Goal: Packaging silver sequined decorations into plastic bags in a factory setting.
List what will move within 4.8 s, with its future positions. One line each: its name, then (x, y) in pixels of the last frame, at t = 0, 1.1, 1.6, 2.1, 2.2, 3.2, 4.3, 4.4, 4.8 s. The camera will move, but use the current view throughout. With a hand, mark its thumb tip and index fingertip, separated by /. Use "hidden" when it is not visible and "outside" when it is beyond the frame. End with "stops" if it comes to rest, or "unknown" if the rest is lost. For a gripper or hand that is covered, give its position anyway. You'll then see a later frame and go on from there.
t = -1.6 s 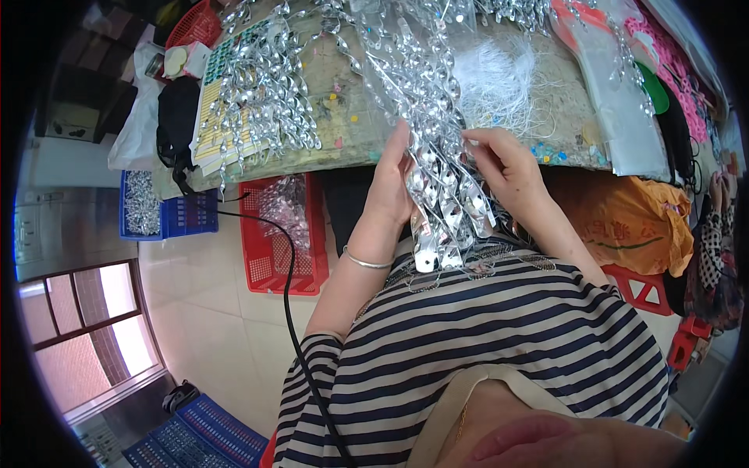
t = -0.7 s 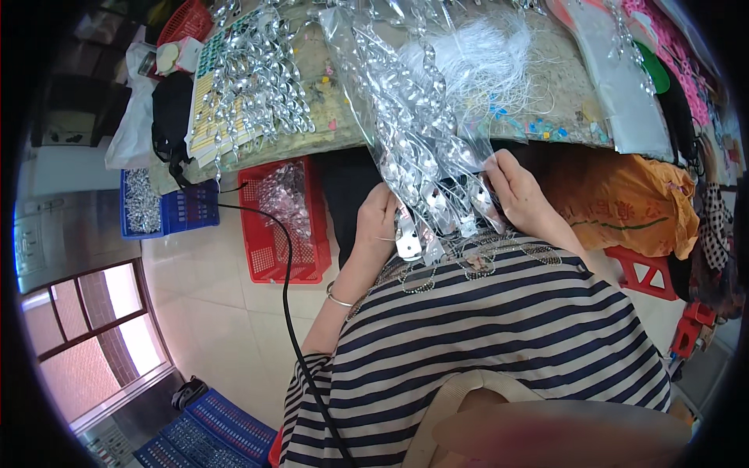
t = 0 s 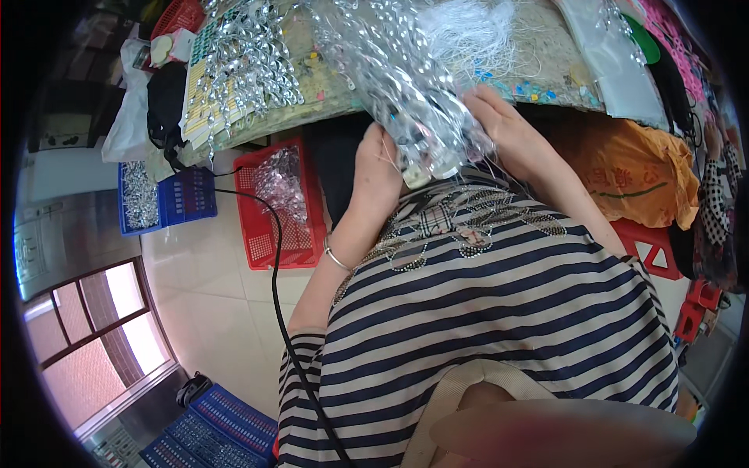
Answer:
clear plastic bag: (398, 76) (361, 37) (383, 49) (371, 53) (377, 56) (374, 71) outside outside outside
bunch of silver spiral decorations: (404, 88) (371, 49) (388, 61) (375, 70) (379, 73) (382, 90) outside outside outside
left hand: (393, 133)/(403, 130) (339, 74)/(360, 64) (390, 121)/(393, 104) (372, 137)/(382, 121) (373, 142)/(375, 123) (363, 144)/(369, 136) outside unknown
right hand: (467, 119)/(455, 107) (446, 36)/(420, 47) (459, 110)/(445, 59) (440, 126)/(423, 57) (440, 120)/(424, 57) (457, 107)/(457, 109) unknown

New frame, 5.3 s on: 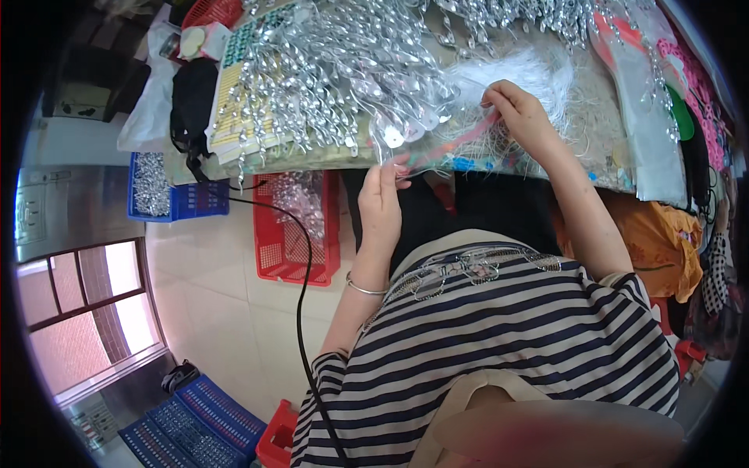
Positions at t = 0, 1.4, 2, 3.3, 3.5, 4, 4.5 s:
clear plastic bag: (380, 76) (367, 58) (365, 53) (376, 69) stops
bunch of silver spiral decorations: (374, 68) (362, 49) (363, 46) (373, 64) stops
left hand: (387, 161)/(402, 157) (407, 139)/(405, 132) (396, 144)/(392, 137) (388, 151)/(382, 140) (389, 152)/(386, 141) (398, 149)/(397, 138) (399, 148)/(398, 135)
right hand: (490, 94)/(486, 98) (425, 101)/(417, 83) (426, 115)/(415, 81) (418, 145)/(399, 106) (422, 136)/(404, 103) (437, 109)/(409, 83) (435, 118)/(417, 97)

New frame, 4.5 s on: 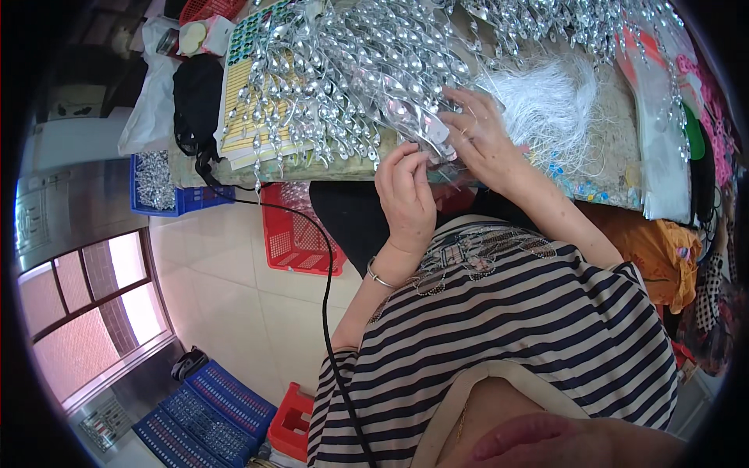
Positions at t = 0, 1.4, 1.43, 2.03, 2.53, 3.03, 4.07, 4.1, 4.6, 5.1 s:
left hand: (423, 166)/(423, 154) (419, 171)/(415, 161) (419, 171)/(416, 161) (429, 168)/(426, 158) (426, 162)/(423, 151) (427, 167)/(426, 159) (423, 168)/(421, 158) (423, 167)/(420, 157) (416, 167)/(413, 158) (403, 168)/(399, 159)
right hand: (459, 134)/(443, 113) (433, 150)/(409, 128) (434, 150)/(411, 127) (425, 158)/(409, 125) (453, 135)/(440, 112) (442, 167)/(429, 134) (447, 105)/(436, 82) (446, 107)/(436, 84) (445, 126)/(437, 94) (437, 160)/(420, 125)

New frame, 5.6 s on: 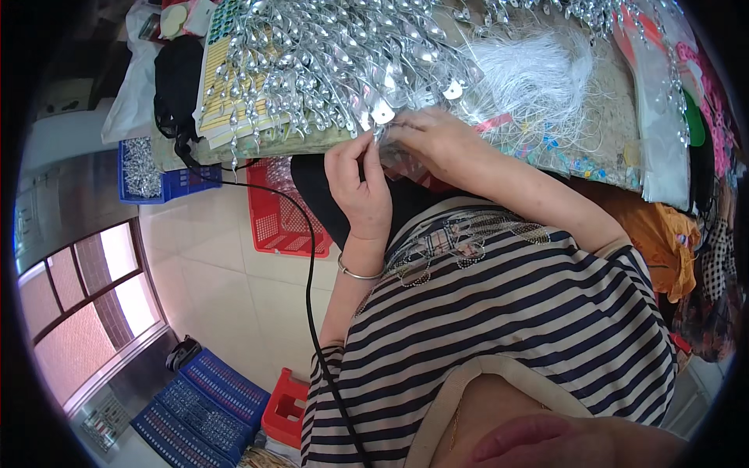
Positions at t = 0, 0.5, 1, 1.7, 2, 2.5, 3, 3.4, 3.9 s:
bunch of silver spiral decorations: (377, 49) (379, 61) (375, 55) (380, 60) (382, 48) (383, 50) (387, 57) stops
left hand: (374, 146)/(369, 137) (369, 162)/(343, 149) (372, 138)/(382, 153) (370, 151)/(379, 153) (363, 157)/(379, 152) (372, 162)/(385, 160) (404, 183)/(360, 139) (418, 149)/(433, 122) (426, 141)/(408, 126)
right hand: (412, 151)/(398, 138) (469, 133)/(459, 117) (463, 63)/(471, 60) (416, 134)/(402, 84) (387, 149)/(367, 98) (459, 75)/(461, 36) (465, 160)/(454, 144) (481, 171)/(460, 144) (476, 162)/(466, 122)

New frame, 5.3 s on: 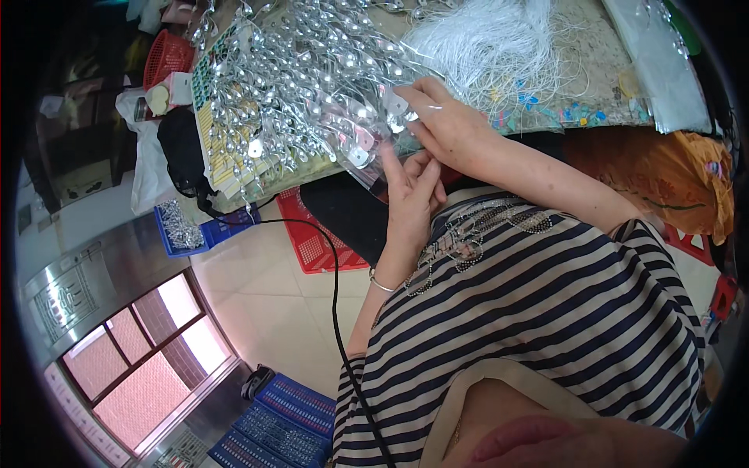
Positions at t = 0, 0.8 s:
right hand: (416, 124)/(399, 92) (411, 133)/(392, 108)

